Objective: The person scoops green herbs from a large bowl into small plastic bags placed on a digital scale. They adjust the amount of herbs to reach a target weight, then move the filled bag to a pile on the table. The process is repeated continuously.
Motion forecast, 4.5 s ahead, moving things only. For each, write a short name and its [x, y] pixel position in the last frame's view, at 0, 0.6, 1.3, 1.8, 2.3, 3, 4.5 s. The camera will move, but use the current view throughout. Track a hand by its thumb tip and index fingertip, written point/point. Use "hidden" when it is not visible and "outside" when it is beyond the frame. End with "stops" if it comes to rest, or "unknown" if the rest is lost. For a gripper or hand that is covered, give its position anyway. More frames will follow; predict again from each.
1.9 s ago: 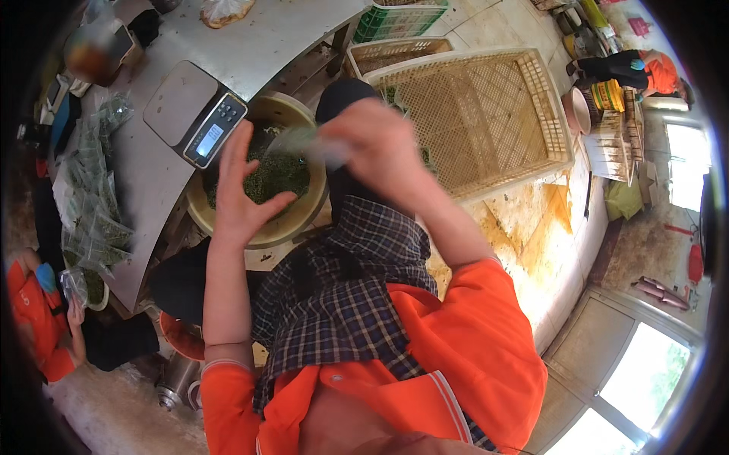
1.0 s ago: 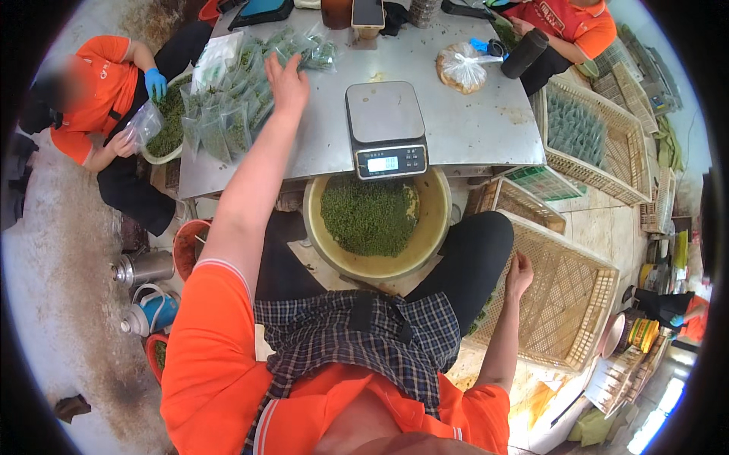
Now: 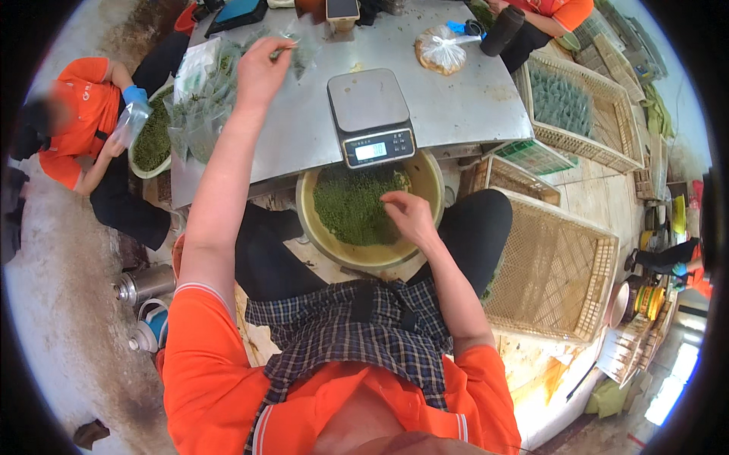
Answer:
small clear plastic bag of green herbs: [297, 52] [362, 110] [362, 110] [361, 101] [363, 113] stops
left hand: [289, 54]/[291, 47] [324, 153]/[329, 139] [359, 163]/[356, 148] [364, 108]/[372, 103] [349, 152]/[350, 138] [335, 179]/[340, 173] [340, 181]/[346, 175]
right hand: [389, 207]/[385, 199] [354, 238]/[361, 235] [367, 216]/[370, 215] [359, 238]/[372, 235] [365, 233]/[369, 223] [382, 194]/[378, 186] [379, 207]/[372, 205]

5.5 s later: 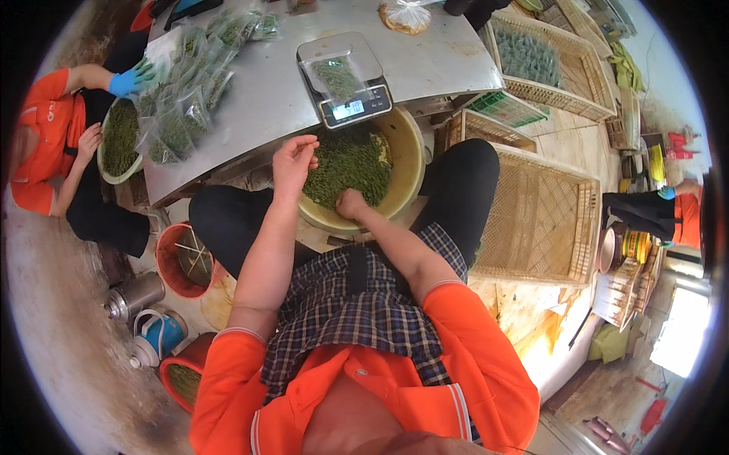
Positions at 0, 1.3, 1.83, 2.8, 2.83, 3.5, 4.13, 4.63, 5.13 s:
small clear plastic bag of green herbs: [336, 77] [336, 77] [336, 77] [340, 158] [339, 160] [509, 172] hidden hidden hidden
small clear plastic bag of green herbs: hidden hidden hidden hidden hidden hidden [197, 121] [237, 88] [328, 66]
left hand: [311, 145]/[314, 139] [305, 149]/[308, 141] [310, 149]/[314, 143] [365, 170]/[355, 143] [363, 168]/[353, 143] [364, 156]/[365, 129] [232, 98]/[227, 80] [224, 77]/[230, 67] [320, 94]/[331, 94]
right hand: [332, 209]/[340, 206] [331, 209]/[333, 206] [344, 163]/[349, 144] [359, 182]/[371, 167] [359, 180]/[365, 164] [516, 179]/[519, 179] [495, 172]/[498, 172] [424, 132]/[420, 124] [355, 205]/[355, 201]

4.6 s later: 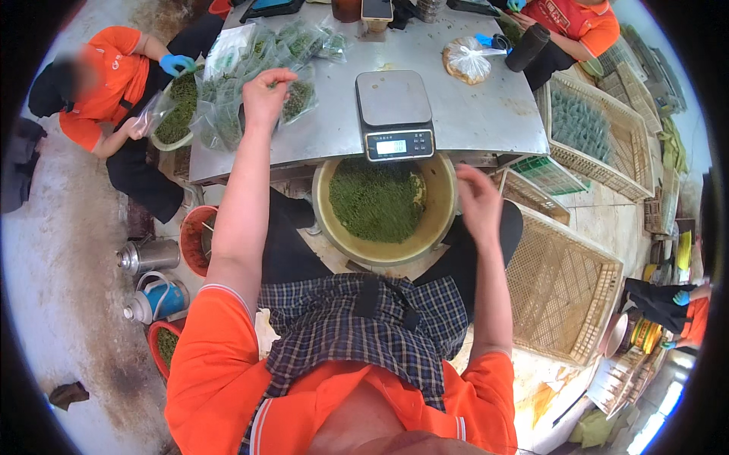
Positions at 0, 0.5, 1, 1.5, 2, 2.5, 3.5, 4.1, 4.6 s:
small clear plastic bag of green herbs: [296, 99] [385, 99] [386, 100] [386, 100] [386, 100] [386, 100] [386, 100] [354, 184] [509, 191]
left hand: [286, 85]/[294, 77] [372, 125]/[381, 128] [349, 180]/[357, 176] [370, 182]/[376, 180] [377, 192]/[383, 185] [375, 175]/[385, 172] [377, 203]/[379, 187] [370, 200]/[371, 179] [393, 197]/[400, 165]
right hand: [460, 184]/[459, 176] [382, 237]/[383, 233] [364, 234]/[366, 234] [387, 175]/[389, 166] [414, 135]/[418, 134] [414, 162]/[419, 163] [401, 183]/[404, 172] [368, 201]/[374, 187] [528, 216]/[532, 212]

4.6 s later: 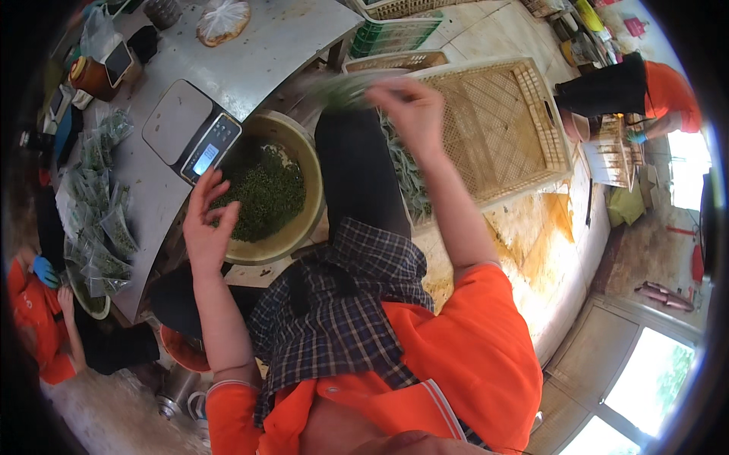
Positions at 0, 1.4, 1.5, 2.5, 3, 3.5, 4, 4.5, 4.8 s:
left hand: [235, 201]/[218, 171] [171, 129]/[173, 114] [162, 151]/[159, 134] [228, 198]/[244, 193] [229, 197]/[246, 193] [233, 197]/[256, 194] [235, 195]/[253, 190] [242, 200]/[259, 191] [212, 201]/[230, 193]
right hand: [373, 98]/[375, 91] [283, 211]/[283, 206] [287, 214]/[290, 211] [222, 145]/[224, 139] [234, 143]/[233, 138] [245, 190]/[244, 181] [217, 129]/[220, 122] [267, 183]/[258, 193] [271, 160]/[262, 162]

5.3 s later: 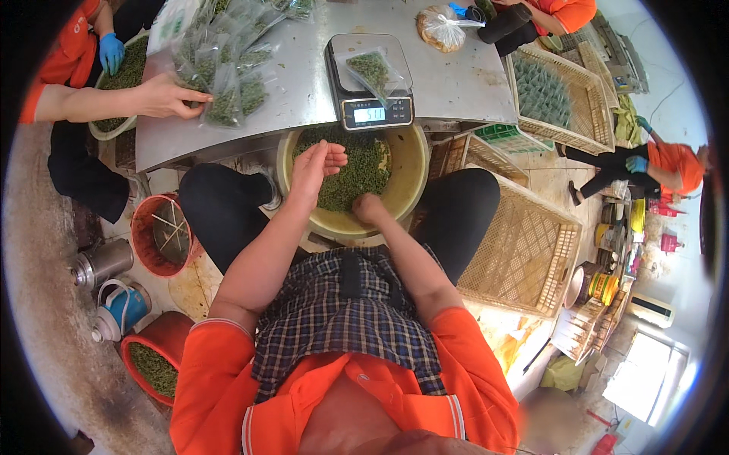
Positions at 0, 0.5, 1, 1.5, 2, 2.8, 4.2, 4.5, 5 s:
small clear plastic bag of green herbs: [371, 72] [371, 72] [371, 72] [371, 72] [371, 72] [371, 72] [477, 177] [500, 199] hidden
green herb sprig: hidden [345, 183] [391, 116] [391, 114] [391, 105] hidden hidden hidden hidden
left hand: [321, 142]/[338, 150] [332, 152]/[342, 155] [333, 153]/[344, 156] [337, 155]/[345, 157] [339, 154]/[350, 158] [342, 162]/[342, 151] [439, 191]/[457, 153] [369, 163]/[374, 151] [224, 105]/[212, 100]
right hand: [352, 202]/[352, 202] [347, 183]/[349, 178] [385, 145]/[384, 143] [332, 204]/[334, 198] [397, 103]/[404, 91] [388, 152]/[394, 140] [492, 193]/[498, 185] [505, 200]/[506, 203] [491, 184]/[494, 181]

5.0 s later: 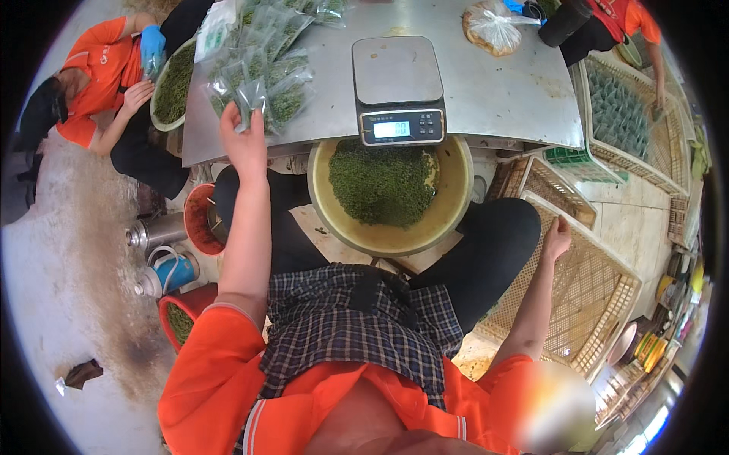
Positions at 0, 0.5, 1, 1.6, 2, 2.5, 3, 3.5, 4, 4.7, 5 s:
small clear plastic bag of green herbs: [247, 102] [354, 57] [393, 82] stops
green herb sprig: hidden hidden hidden [380, 182] [414, 179] [423, 160] [434, 136] hidden hidden hidden hidden
green herb sprig: hidden hidden hidden hidden [367, 146] [363, 146] [359, 137] [379, 161] [387, 185] [368, 185] [366, 173]
left hand: [255, 111]/[246, 106] [344, 65]/[356, 55] [332, 119]/[344, 105] [378, 171]/[385, 168] [365, 155]/[371, 148] [361, 152]/[368, 146] [357, 146]/[365, 145] [376, 168]/[382, 167] [384, 187]/[385, 184] [377, 193]/[377, 193] [378, 178]/[382, 173]
right hand: [555, 218]/[558, 216] [413, 189]/[412, 176] [360, 220]/[370, 215] [379, 188]/[382, 187] [420, 175]/[420, 170] [411, 186]/[423, 168] [435, 145]/[440, 141] [410, 157]/[412, 136] [393, 196]/[394, 182] [429, 171]/[430, 168] [434, 138]/[438, 127]

